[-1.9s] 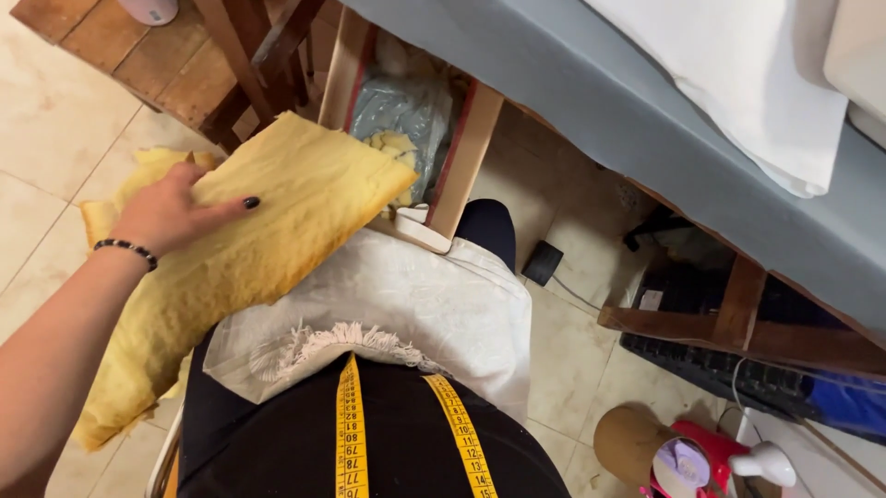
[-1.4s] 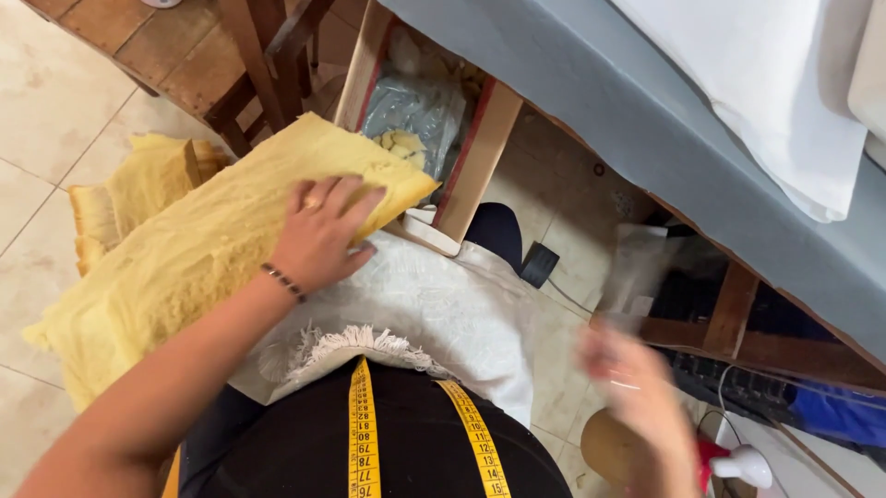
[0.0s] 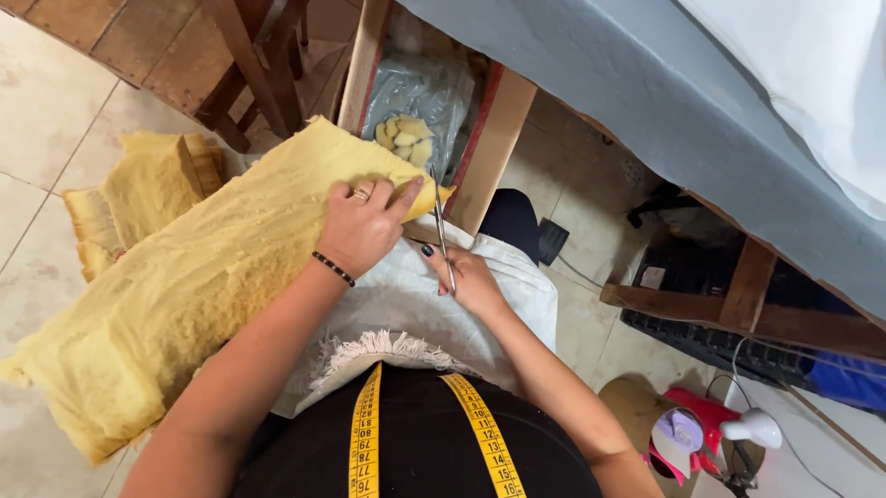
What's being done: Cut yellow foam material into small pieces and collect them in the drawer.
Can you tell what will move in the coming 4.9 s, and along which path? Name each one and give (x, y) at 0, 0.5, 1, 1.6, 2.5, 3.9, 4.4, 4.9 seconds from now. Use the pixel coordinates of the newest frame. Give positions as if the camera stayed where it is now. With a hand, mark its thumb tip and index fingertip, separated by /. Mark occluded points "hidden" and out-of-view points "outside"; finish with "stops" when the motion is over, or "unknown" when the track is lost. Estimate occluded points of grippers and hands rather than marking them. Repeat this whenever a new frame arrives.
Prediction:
metal scissors: (443, 242) (474, 255) (446, 239) (438, 251) (434, 261) (431, 242) (450, 245) (427, 242)
left hand: (395, 209)/(417, 185) (404, 229)/(424, 207) (399, 220)/(416, 205) (398, 212)/(414, 203) (395, 210)/(409, 195) (400, 226)/(405, 209) (399, 231)/(405, 210) (401, 238)/(411, 214)
right hand: (426, 247)/(441, 286) (455, 276)/(463, 291) (431, 256)/(454, 282) (421, 262)/(428, 289) (414, 277)/(426, 307) (414, 253)/(436, 282) (446, 262)/(460, 287) (415, 265)/(437, 289)

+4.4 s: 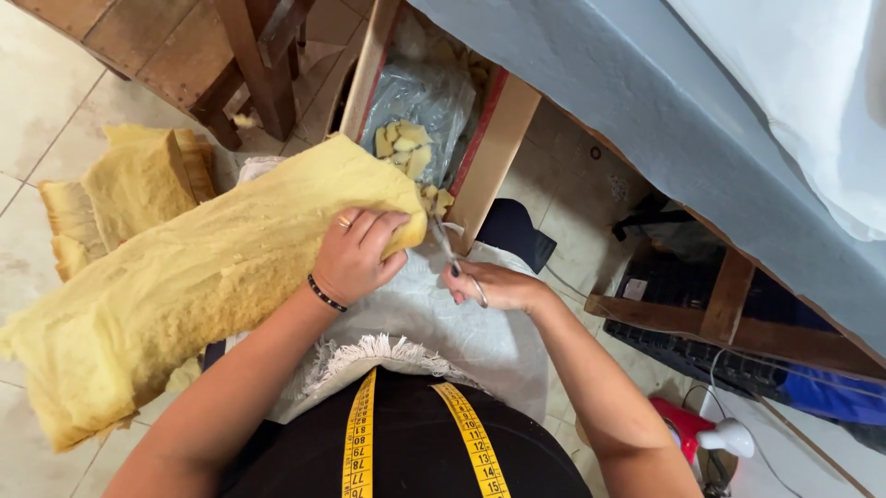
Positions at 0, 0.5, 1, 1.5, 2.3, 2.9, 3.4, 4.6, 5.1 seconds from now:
long yellow foam sheet: (208, 273) (206, 273) (204, 271) (206, 266) (225, 259) (204, 270) (311, 279) (315, 285) (271, 257)
metal scissors: (450, 253) (426, 249) (454, 249) (433, 249) (470, 226) (466, 235) (424, 249) (425, 240) (448, 242)
left hand: (400, 238)/(407, 217) (402, 244)/(413, 222) (407, 249)/(419, 231) (415, 272)/(420, 261) (352, 263)/(379, 233) (198, 157)/(222, 139) (355, 195)/(318, 171) (351, 216)/(322, 185) (305, 154)/(281, 151)
right hand: (447, 270)/(458, 295) (413, 272)/(434, 296) (444, 275)/(461, 298) (423, 273)/(450, 285) (466, 244)/(462, 278) (457, 273)/(449, 270) (412, 272)/(413, 285) (407, 258)/(420, 279) (437, 262)/(433, 281)

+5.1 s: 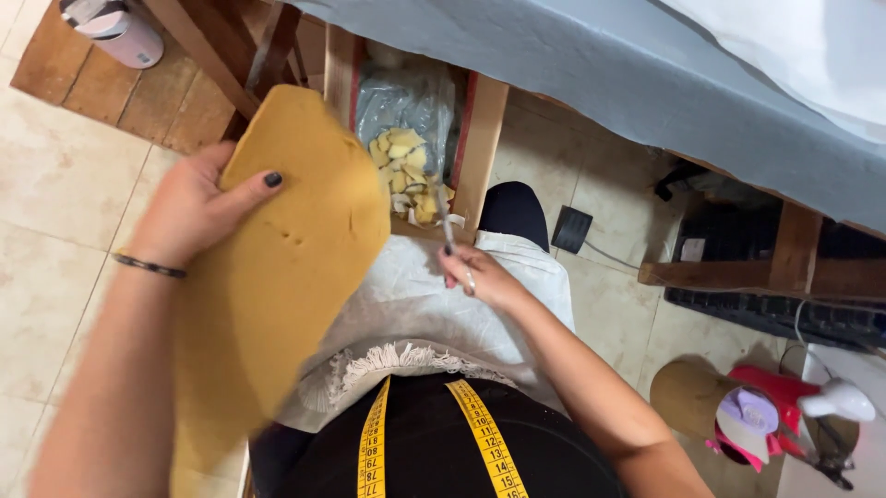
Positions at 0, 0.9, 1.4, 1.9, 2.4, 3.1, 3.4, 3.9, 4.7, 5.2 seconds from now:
long yellow foam sheet: (270, 277) (237, 288) (237, 288) (235, 286) (231, 283) (232, 284) (233, 284) (232, 289) (232, 287) (238, 281)
metal scissors: (448, 235) (448, 236) (443, 217) (477, 222) (450, 221) (476, 222) (466, 255) (445, 239) (435, 234) (451, 234)
left hand: (280, 178)/(264, 180) (410, 219)/(396, 188) (407, 210)/(402, 185) (407, 207)/(398, 191) (407, 217)/(400, 201) (414, 231)/(400, 201) (416, 232)/(401, 206) (410, 224)/(396, 201) (403, 229)/(400, 207) (409, 229)/(399, 218)
right hand: (440, 256)/(442, 276) (438, 262)/(452, 275) (438, 243)/(458, 257) (477, 251)/(487, 254) (454, 253)/(472, 248) (482, 260)/(495, 256) (463, 293)/(483, 280) (441, 273)/(458, 282) (436, 267)/(457, 261) (459, 272)/(478, 272)

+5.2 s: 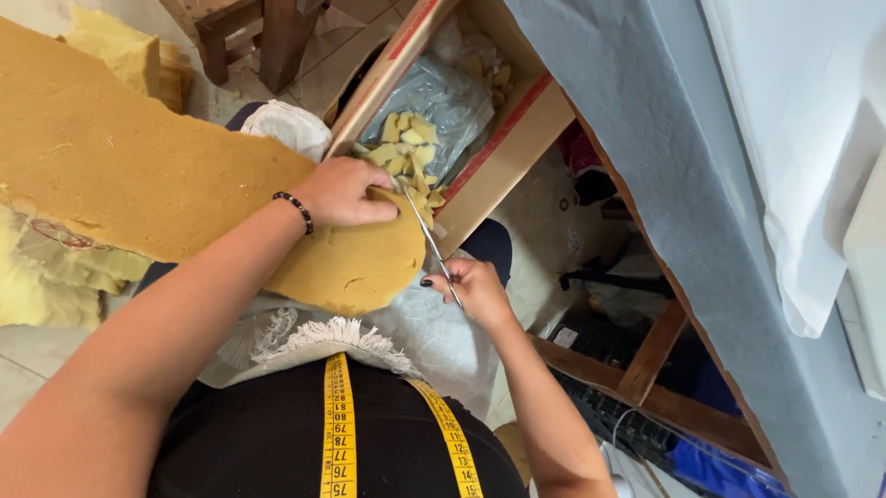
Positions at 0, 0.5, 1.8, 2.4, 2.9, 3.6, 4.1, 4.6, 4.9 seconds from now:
long yellow foam sheet: (180, 177) (173, 176) (165, 180) (179, 189) (189, 187) (201, 190) (204, 196) (200, 195) (210, 194)
metal scissors: (432, 242) (436, 240) (441, 247) (443, 287) (411, 265) (415, 263) (412, 266) (407, 260) (410, 253)
left hand: (399, 218)/(388, 202) (394, 219)/(396, 203) (392, 224)/(385, 117) (404, 230)/(396, 182) (401, 236)/(392, 187) (400, 241)/(394, 204) (379, 234)/(386, 180) (390, 234)/(382, 177) (394, 235)/(392, 136)
right hand: (423, 280)/(439, 288) (424, 273)/(437, 280) (435, 283)/(446, 287) (425, 309)/(430, 285) (396, 291)/(414, 303) (398, 288)/(411, 299) (403, 305)/(426, 295) (400, 296)/(421, 300) (401, 283)/(420, 287)

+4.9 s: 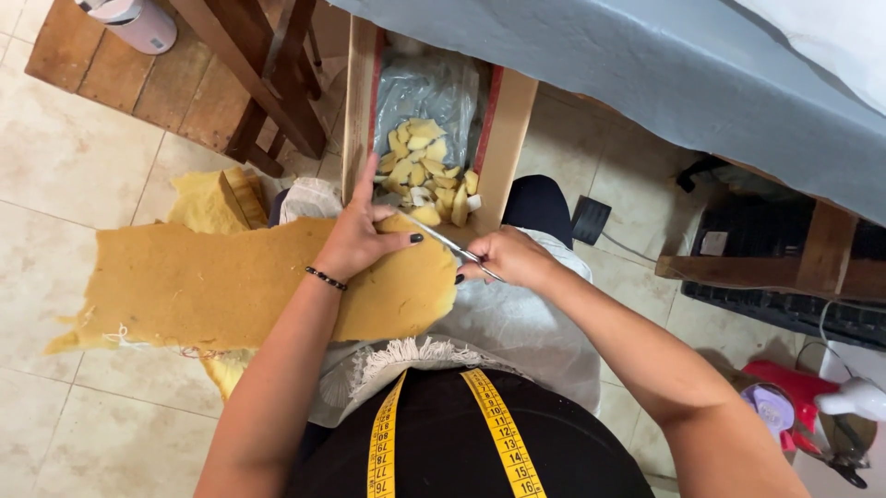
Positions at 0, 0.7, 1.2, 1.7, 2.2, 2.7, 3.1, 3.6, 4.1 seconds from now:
long yellow foam sheet: (260, 285) (267, 282) (240, 302) (212, 325) (220, 318) (225, 318) (229, 312) (246, 296) (248, 299)
metal scissors: (454, 248) (455, 190) (448, 183) (443, 255) (445, 254) (448, 232) (476, 253) (463, 236) (474, 225)
left hand: (419, 244)/(378, 159) (393, 207)/(376, 161) (397, 284)/(368, 198) (392, 267)/(403, 231) (394, 263)/(405, 233) (402, 268)/(410, 238) (410, 275)/(408, 242) (419, 284)/(416, 243) (421, 284)/(412, 241)
right hand: (457, 279)/(480, 273) (424, 243)/(430, 232) (428, 225)/(432, 219) (446, 296)/(462, 288) (438, 283)/(451, 289) (443, 264)/(461, 280) (473, 288)/(489, 271) (463, 279)/(483, 277) (484, 269)/(502, 270)

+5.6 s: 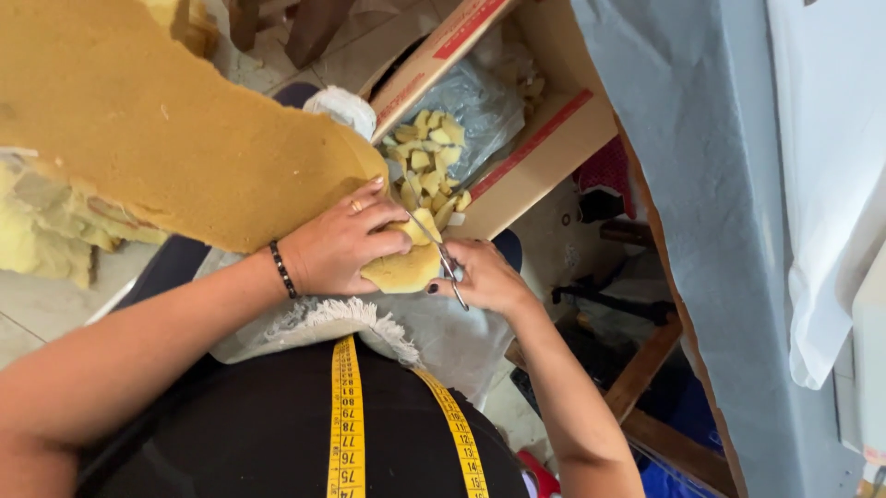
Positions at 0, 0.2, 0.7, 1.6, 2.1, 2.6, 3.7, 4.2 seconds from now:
long yellow foam sheet: (194, 152) (194, 156) (192, 157) (180, 130) (282, 187) (199, 164) (206, 169) (198, 175)
metal scissors: (440, 252) (445, 249) (469, 236) (468, 212) (473, 198) (441, 268) (448, 242) (459, 281)
left hand: (388, 283)/(409, 247) (380, 284)/(412, 247) (402, 296)/(434, 205) (360, 173)/(376, 167) (391, 248)/(409, 180) (420, 220)/(402, 170) (423, 209)/(417, 179) (420, 212)/(420, 172)
right hand: (417, 287)/(443, 271) (440, 286)/(466, 286) (439, 258)/(431, 255) (433, 236)/(423, 223) (421, 235)/(434, 205) (428, 312)/(441, 294) (428, 268)/(437, 283) (445, 297)/(441, 298)

